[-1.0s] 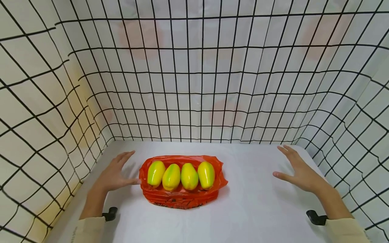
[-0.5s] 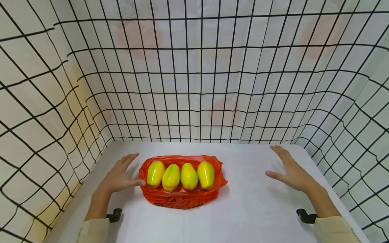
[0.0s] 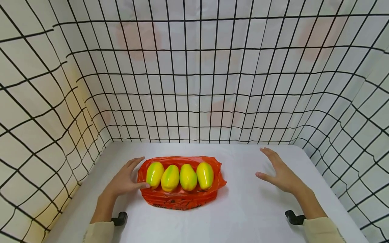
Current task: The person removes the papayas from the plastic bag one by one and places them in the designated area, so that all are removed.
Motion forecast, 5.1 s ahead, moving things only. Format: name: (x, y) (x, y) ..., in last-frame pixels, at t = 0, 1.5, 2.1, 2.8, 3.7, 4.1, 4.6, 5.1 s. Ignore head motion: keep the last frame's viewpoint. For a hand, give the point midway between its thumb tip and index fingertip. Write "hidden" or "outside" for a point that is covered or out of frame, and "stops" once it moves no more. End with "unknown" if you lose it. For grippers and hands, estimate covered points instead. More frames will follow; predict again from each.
left hand: (151, 170) (158, 173) stops
right hand: (261, 161) (236, 164) (226, 166) (217, 167) (210, 168) (208, 170) (206, 172) (205, 173)

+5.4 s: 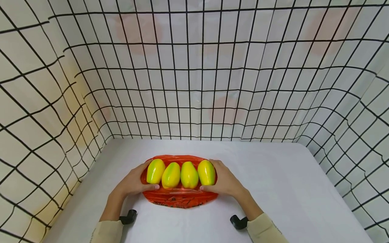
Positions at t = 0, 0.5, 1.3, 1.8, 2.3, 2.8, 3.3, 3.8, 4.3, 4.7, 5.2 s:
yellow-green papaya: (207, 173) (207, 173) (211, 171) (218, 166) (227, 165) (235, 166) (237, 171) (236, 175) (234, 177) stops
right hand: (207, 173) (208, 172) (211, 169) (219, 163) (228, 163) (236, 164) (239, 168) (236, 171) stops

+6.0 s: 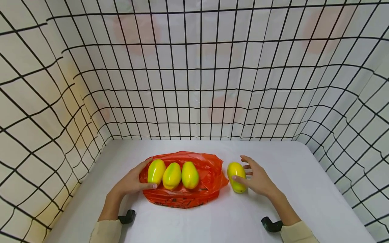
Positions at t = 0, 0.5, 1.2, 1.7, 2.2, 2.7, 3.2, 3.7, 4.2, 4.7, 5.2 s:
right hand: (239, 166) (236, 160) (228, 157) (217, 159) (208, 161) (202, 164) (197, 167) (192, 170) (191, 172) (190, 171) (194, 170)

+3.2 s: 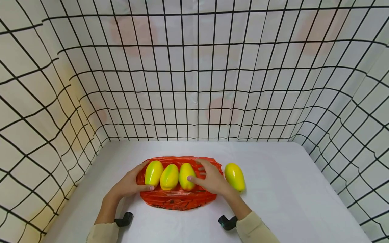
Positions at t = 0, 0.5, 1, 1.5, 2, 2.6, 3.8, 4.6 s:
yellow-green papaya: (187, 177) (187, 177) (188, 176) (189, 175) (192, 174) (198, 172) (225, 164) (239, 163)
right hand: (194, 168) (190, 172) (189, 174) (188, 173) (191, 171) (198, 170) (225, 162) (240, 161)

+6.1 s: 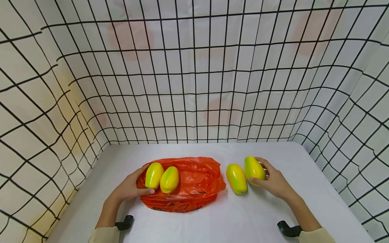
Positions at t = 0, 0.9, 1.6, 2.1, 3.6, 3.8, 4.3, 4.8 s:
right hand: (254, 167) (251, 173) (251, 174) (253, 170) (247, 158) (245, 157) (238, 156) (228, 156)

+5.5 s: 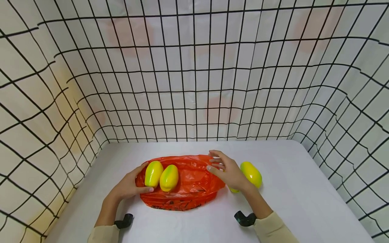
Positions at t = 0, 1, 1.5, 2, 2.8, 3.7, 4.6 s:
right hand: (210, 159) (196, 163) (189, 166) (183, 169) (177, 171) (171, 173) (176, 172)

